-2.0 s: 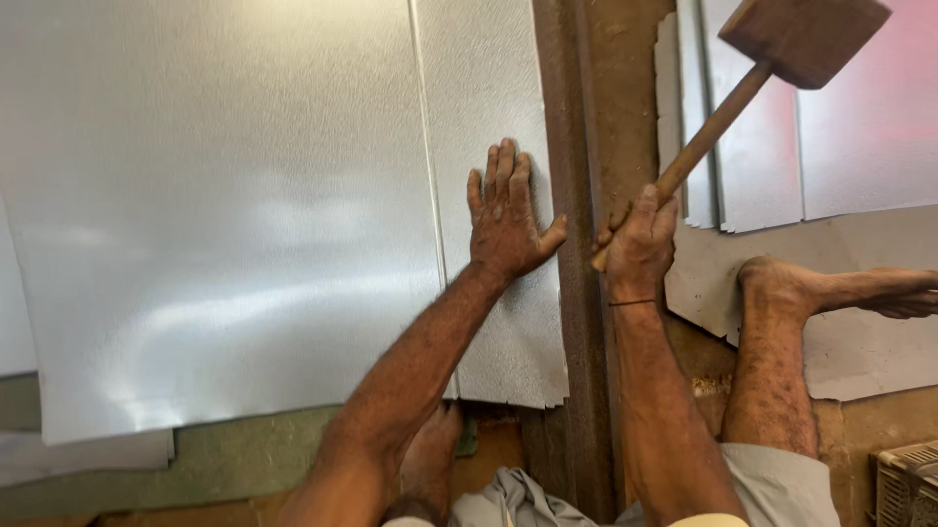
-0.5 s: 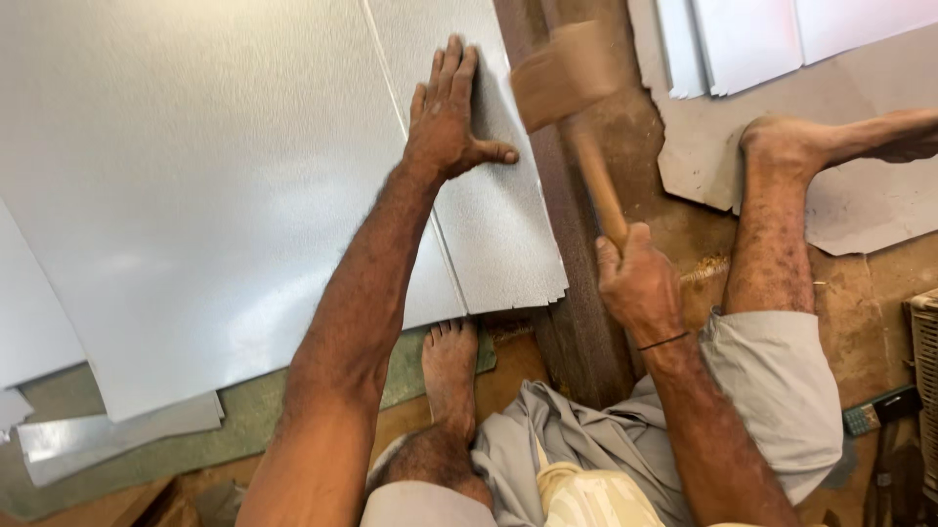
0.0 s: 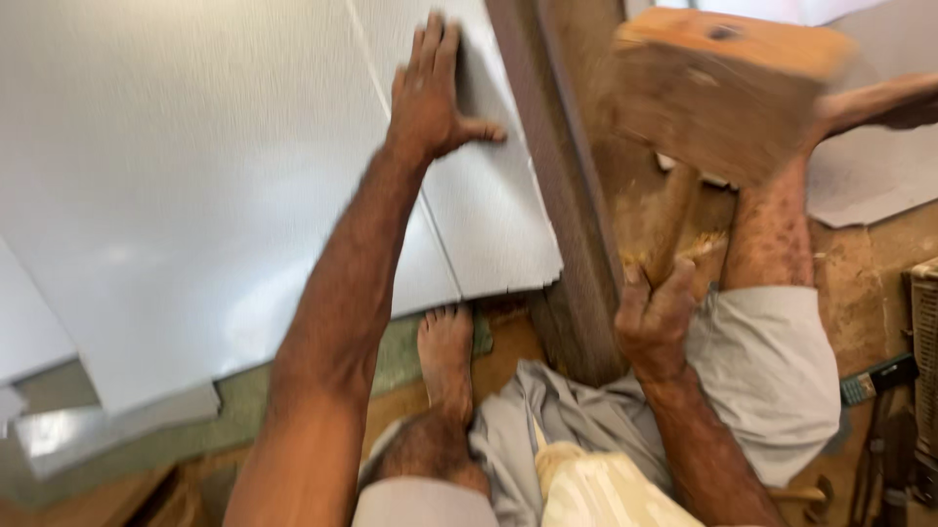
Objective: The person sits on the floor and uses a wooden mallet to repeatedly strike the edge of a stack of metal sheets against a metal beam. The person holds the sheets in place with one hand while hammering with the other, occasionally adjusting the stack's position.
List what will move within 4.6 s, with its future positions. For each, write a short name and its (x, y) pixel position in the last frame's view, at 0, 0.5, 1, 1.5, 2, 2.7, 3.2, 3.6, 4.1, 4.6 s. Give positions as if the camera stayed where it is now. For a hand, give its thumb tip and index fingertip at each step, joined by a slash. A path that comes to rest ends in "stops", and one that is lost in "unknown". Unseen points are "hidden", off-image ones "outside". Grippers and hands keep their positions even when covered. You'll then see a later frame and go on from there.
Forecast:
wooden mallet: (696, 158) (604, 164) (798, 151) (615, 131) (718, 59) (559, 51) outside outside outside outside
stack of large creased metal sheets: (256, 146) (252, 147) (264, 141) (256, 152) (247, 132) (240, 138) (224, 137) (235, 139) (242, 156) (235, 148)
left hand: (505, 153)/(450, 35) (499, 150)/(482, 29) (502, 149)/(478, 33) (506, 152)/(480, 29) (502, 153)/(466, 22) (500, 149)/(460, 16) (505, 107)/(450, 17) (505, 85)/(435, 0) (493, 83)/outside (496, 81)/outside
right hand: (628, 265)/(641, 263) (611, 279)/(618, 287) (637, 259)/(645, 270) (591, 260)/(610, 266) (602, 217)/(624, 220) (577, 191)/(601, 186) (578, 145)/(597, 147) (585, 115)/(610, 119) (558, 143)/(579, 140) (570, 84)/(585, 89)

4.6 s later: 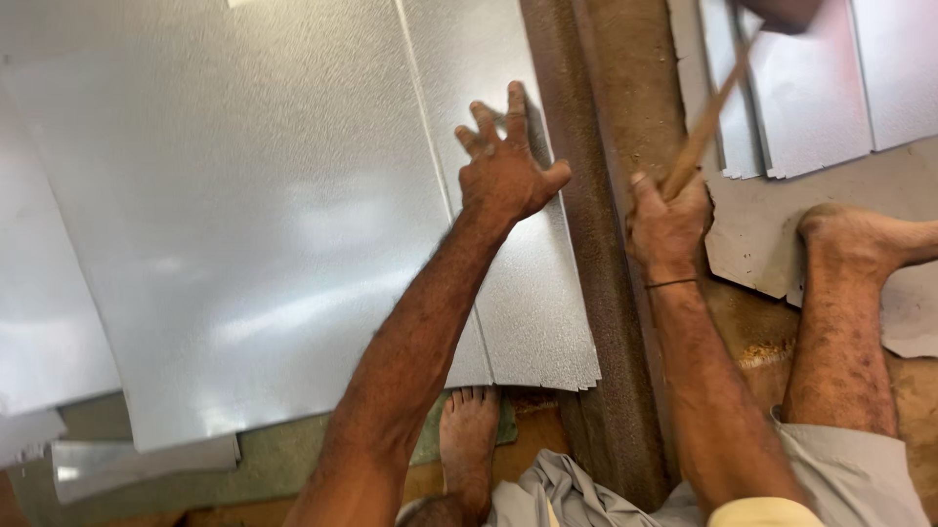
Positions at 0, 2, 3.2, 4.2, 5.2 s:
wooden mallet: (753, 41) (752, 93) (752, 93) (728, 89) (664, 250)
stack of large creased metal sheets: (308, 205) (396, 154) (269, 104) (322, 150) (357, 210)
left hand: (566, 170)/(511, 84) (379, 303)/(403, 310) (380, 327)/(397, 309) (556, 271)/(567, 273) (549, 279)/(560, 280)
right hand: (639, 179)/(653, 185) (568, 194)/(584, 191) (617, 212)/(620, 213) (687, 197)/(734, 171) (680, 391)/(684, 381)

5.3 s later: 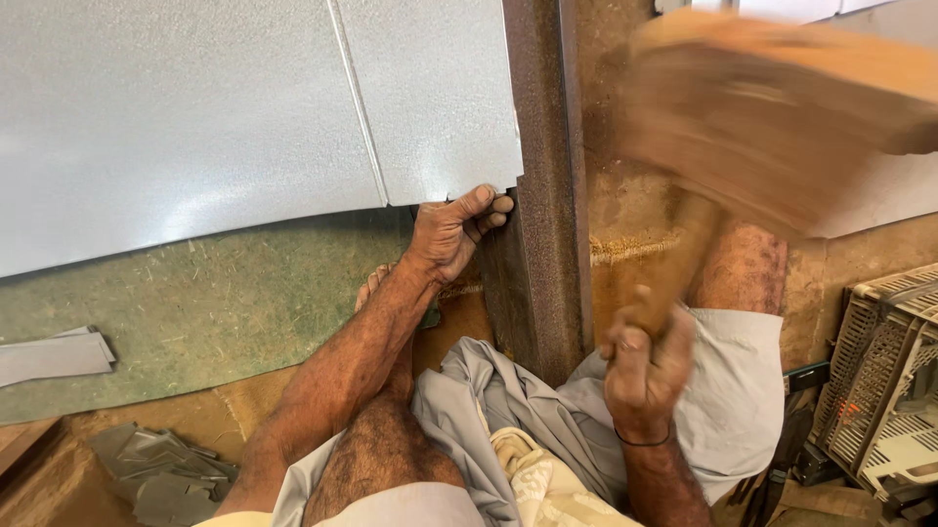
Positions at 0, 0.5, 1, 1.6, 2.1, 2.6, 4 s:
wooden mallet: (718, 198) (842, 298) (583, 37) (733, 105) (777, 181) (629, 211) (558, 190)
stack of large creased metal sheets: (249, 85) (256, 82) (235, 66) (240, 28) (360, 37) (377, 17) (116, 8)
left hand: (482, 194)/(492, 195) (484, 199)/(492, 200) (483, 196)/(492, 199) (485, 187)/(493, 189) (478, 190)/(485, 193) (496, 190)/(502, 193) (488, 208)/(463, 167)
right hand: (629, 331)/(635, 303) (645, 320)/(656, 303) (582, 206)/(596, 206) (625, 228)/(636, 230) (626, 313)/(642, 297) (579, 328)/(599, 329) (548, 296)/(563, 305)

